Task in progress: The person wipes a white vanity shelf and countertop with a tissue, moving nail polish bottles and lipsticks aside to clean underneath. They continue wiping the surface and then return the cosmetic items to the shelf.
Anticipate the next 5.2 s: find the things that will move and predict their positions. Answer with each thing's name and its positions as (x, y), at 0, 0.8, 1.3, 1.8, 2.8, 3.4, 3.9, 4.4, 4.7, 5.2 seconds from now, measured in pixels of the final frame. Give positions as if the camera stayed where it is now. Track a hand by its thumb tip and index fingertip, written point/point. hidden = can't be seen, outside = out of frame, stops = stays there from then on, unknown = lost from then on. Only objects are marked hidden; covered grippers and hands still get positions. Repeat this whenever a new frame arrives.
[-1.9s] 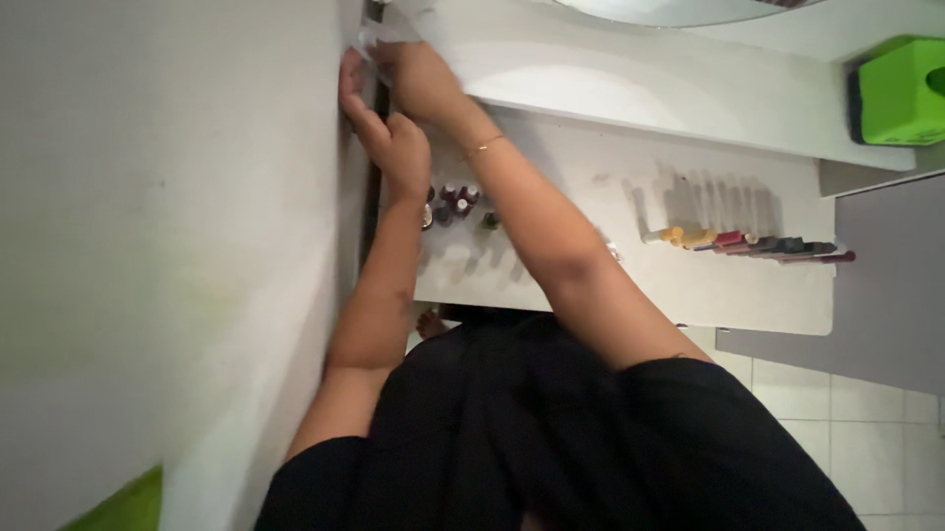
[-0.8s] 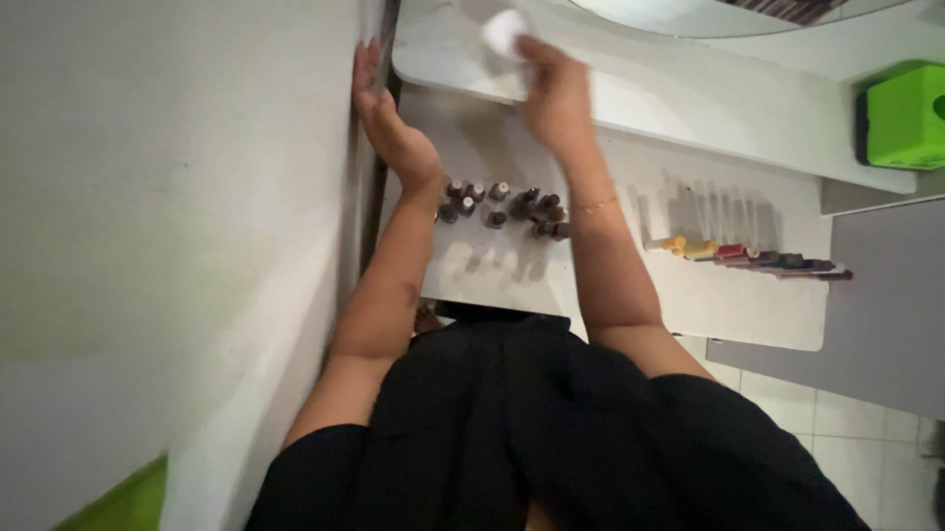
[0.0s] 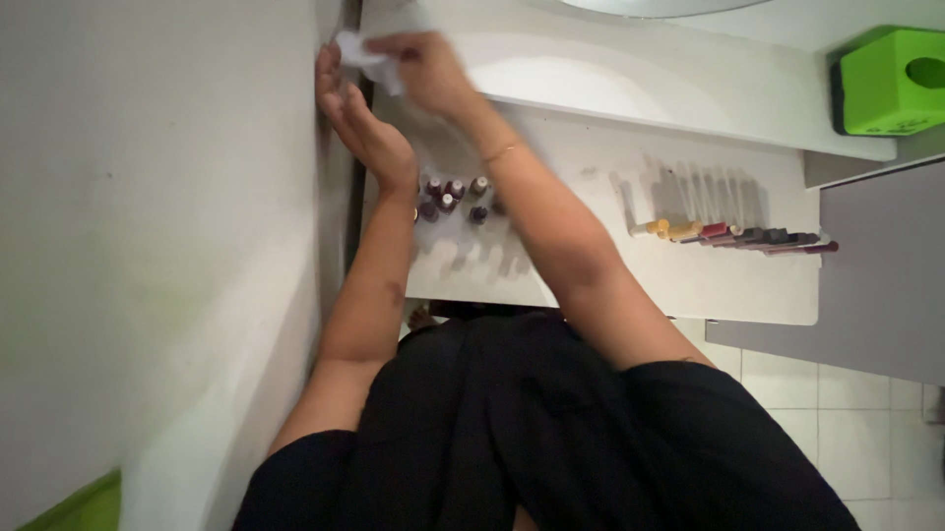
white wiping tissue: (369, 59) outside (385, 4) (375, 59) (497, 4) (505, 26) (440, 48) (538, 37) (605, 45) (726, 15)
left hand: (351, 89)/(325, 51) (407, 118)/(355, 71) (400, 115)/(352, 68) (407, 116)/(349, 66) (390, 96)/(357, 44) (385, 94)/(356, 26) (386, 86)/(370, 21) (510, 131)/(529, 77) (575, 97)/(603, 45) (645, 84)/(671, 61)
right hand: (399, 64)/(377, 44) (400, 28)/outside (399, 40)/(370, 12) (408, 65)/(391, 56) (490, 30)/(484, 14) (484, 73)/(482, 44) (464, 100)/(454, 62) (530, 84)/(530, 64) (600, 94)/(594, 63) (706, 42)/(726, 10)

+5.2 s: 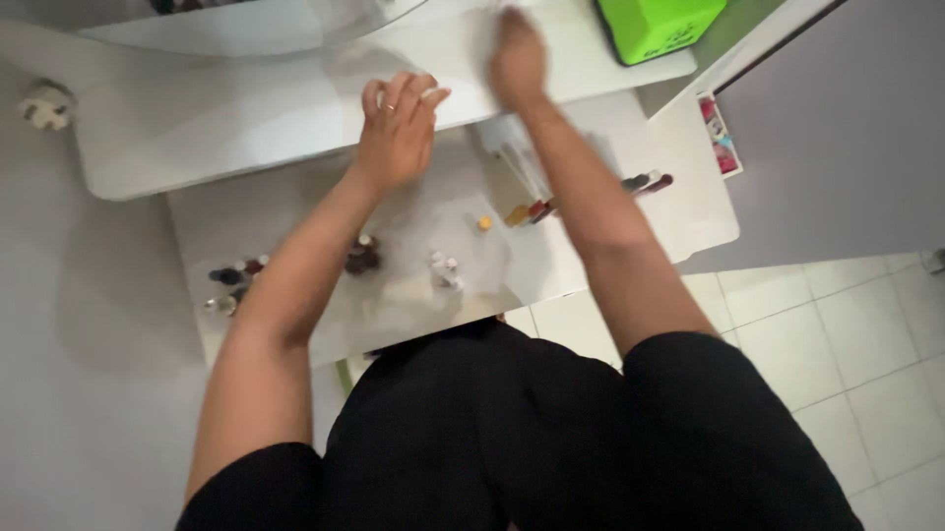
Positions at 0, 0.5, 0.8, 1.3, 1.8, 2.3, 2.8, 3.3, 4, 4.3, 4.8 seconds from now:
white wiping tissue: (506, 10) (568, 4) (437, 33) outside outside (563, 9) (560, 17) (556, 15) (554, 12) (554, 8) (489, 53)
left hand: (428, 120)/(440, 92) (411, 67)/(392, 31) (410, 68)/(392, 36) (408, 70)/(393, 41) (408, 68)/(395, 40) (406, 69)/(393, 42) (409, 69)/(394, 43) stops
right hand: (502, 41)/(504, 6) (562, 30)/(552, 10) (461, 81)/(441, 57) (543, 25)/(543, 5) (549, 35)/(544, 31) (552, 43)/(546, 38) (551, 47)/(549, 33) (553, 53)/(546, 31) (540, 50)/(541, 37) (546, 37)/(550, 14) (483, 111)/(479, 73)

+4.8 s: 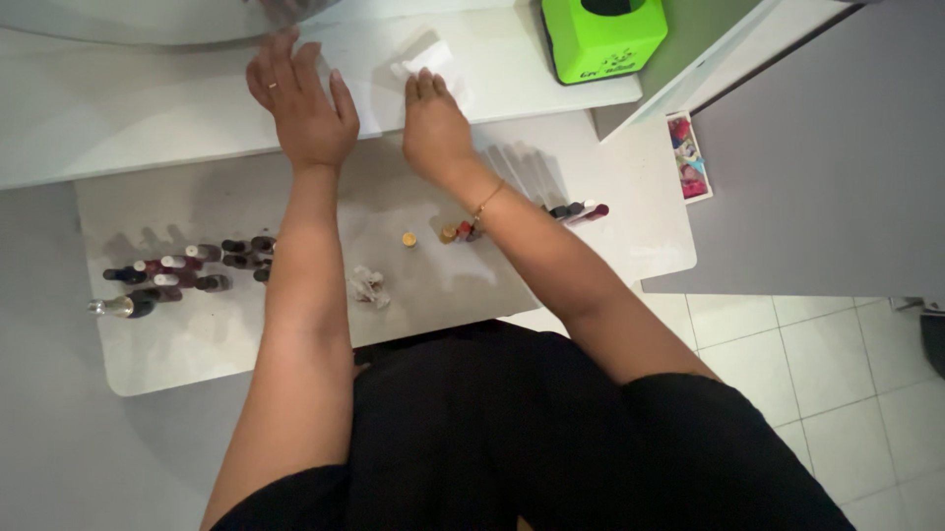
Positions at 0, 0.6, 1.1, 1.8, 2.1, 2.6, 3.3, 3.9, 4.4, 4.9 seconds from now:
white wiping tissue: (428, 62) (413, 45) (478, 58) (310, 118) (416, 69) (150, 150) (360, 106) (385, 131) (449, 213) (436, 256)
crumpled dirty tissue: (369, 286) (369, 286) (369, 286) (369, 286) (369, 286) (369, 286) (369, 286) (369, 286) (446, 355) (443, 365)
left hand: (334, 80)/(316, 48) (328, 81)/(316, 53) (284, 110)/(246, 85) (209, 190)/(126, 161) (188, 214)/(89, 189) (179, 200)/(112, 174) (204, 219)/(146, 177) (353, 231)/(314, 174) (462, 381)/(438, 320) (444, 381)/(435, 346)
right hand: (421, 121)/(417, 81) (425, 91)/(406, 54) (455, 103)/(466, 75) (328, 169)/(331, 120) (387, 89)/(423, 65) (200, 203)/(157, 168) (327, 165)/(350, 114) (380, 173)/(385, 131) (462, 205)/(467, 206) unknown

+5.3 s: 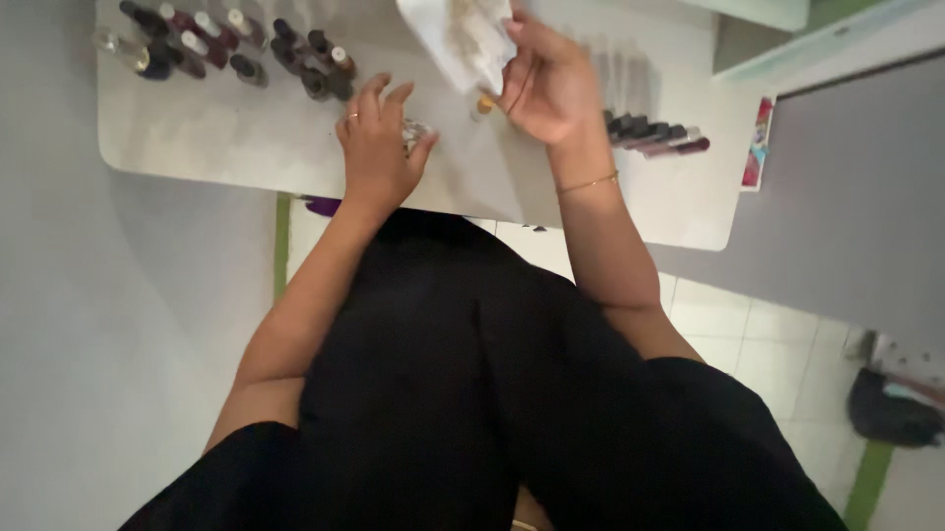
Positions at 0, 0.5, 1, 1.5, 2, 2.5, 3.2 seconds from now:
white wiping tissue: (461, 38) (402, 79) (423, 108) (607, 135) (629, 125) (525, 116) (540, 128)
crumpled dirty tissue: (413, 136) (384, 101) (347, 59) stops
left hand: (426, 140)/(406, 90) (363, 80)/(375, 91) (389, 110)/(396, 116) (412, 115)/(422, 109) (451, 139)/(444, 118) (477, 148)/(466, 124) (492, 132)/(477, 91)
right hand: (516, 27)/(494, 8) (436, 83)/(425, 63) (447, 112)/(436, 96) (621, 139)/(633, 125) (612, 147)/(625, 119) (499, 156)/(512, 124) (502, 170)/(528, 131)

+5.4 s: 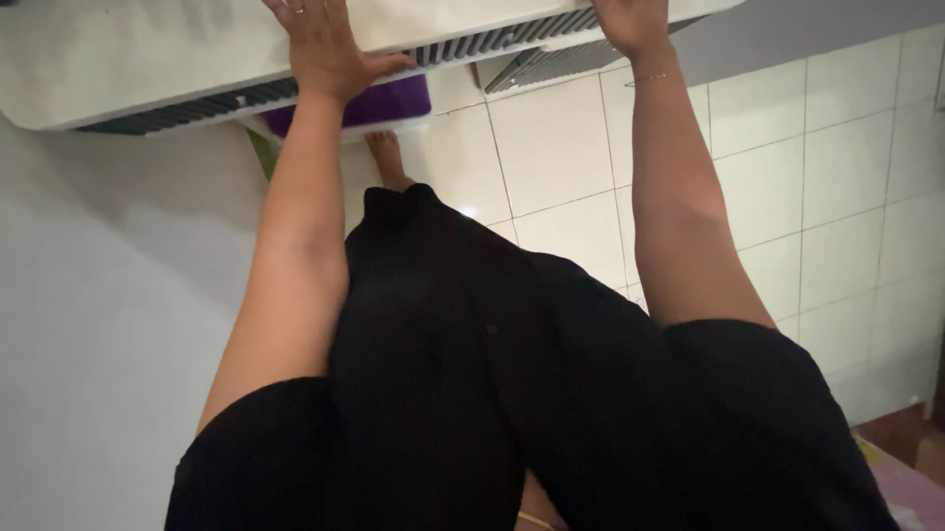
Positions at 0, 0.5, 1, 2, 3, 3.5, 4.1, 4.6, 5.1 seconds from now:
left hand: (404, 61)/outside (401, 40)/outside (402, 16)/outside (436, 44)/outside outside outside outside outside outside

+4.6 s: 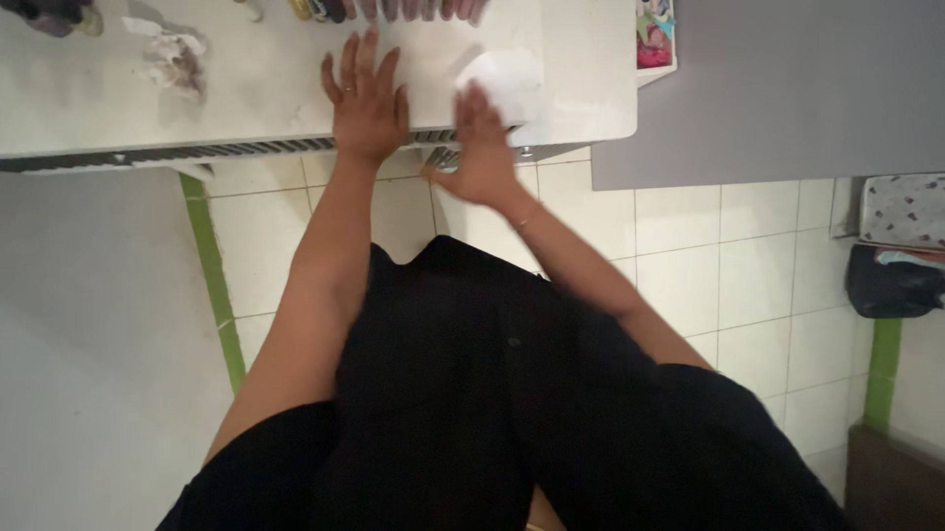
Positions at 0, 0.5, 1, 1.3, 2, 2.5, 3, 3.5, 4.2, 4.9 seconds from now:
white wiping tissue: (502, 84) (596, 55) (515, 56) (520, 66) (564, 21) (550, 66) (460, 69) (525, 41) (554, 48) (452, 61)
left hand: (396, 89)/(392, 50) (396, 83)/(386, 47) (399, 82)/(391, 46) (401, 81)/(390, 43) (403, 79)/(397, 39) (403, 79)/(402, 39) (410, 77)/(411, 40) (410, 78)/(410, 41) (407, 86)/(408, 47) outside
right hand: (424, 159)/(468, 83) (530, 72)/(582, 55) (462, 109)/(506, 64) (464, 121)/(507, 72) (503, 69)/(546, 23) (502, 117)/(548, 75) (426, 146)/(456, 76) (472, 98)/(510, 45) (506, 90)/(537, 51) (472, 28)/outside

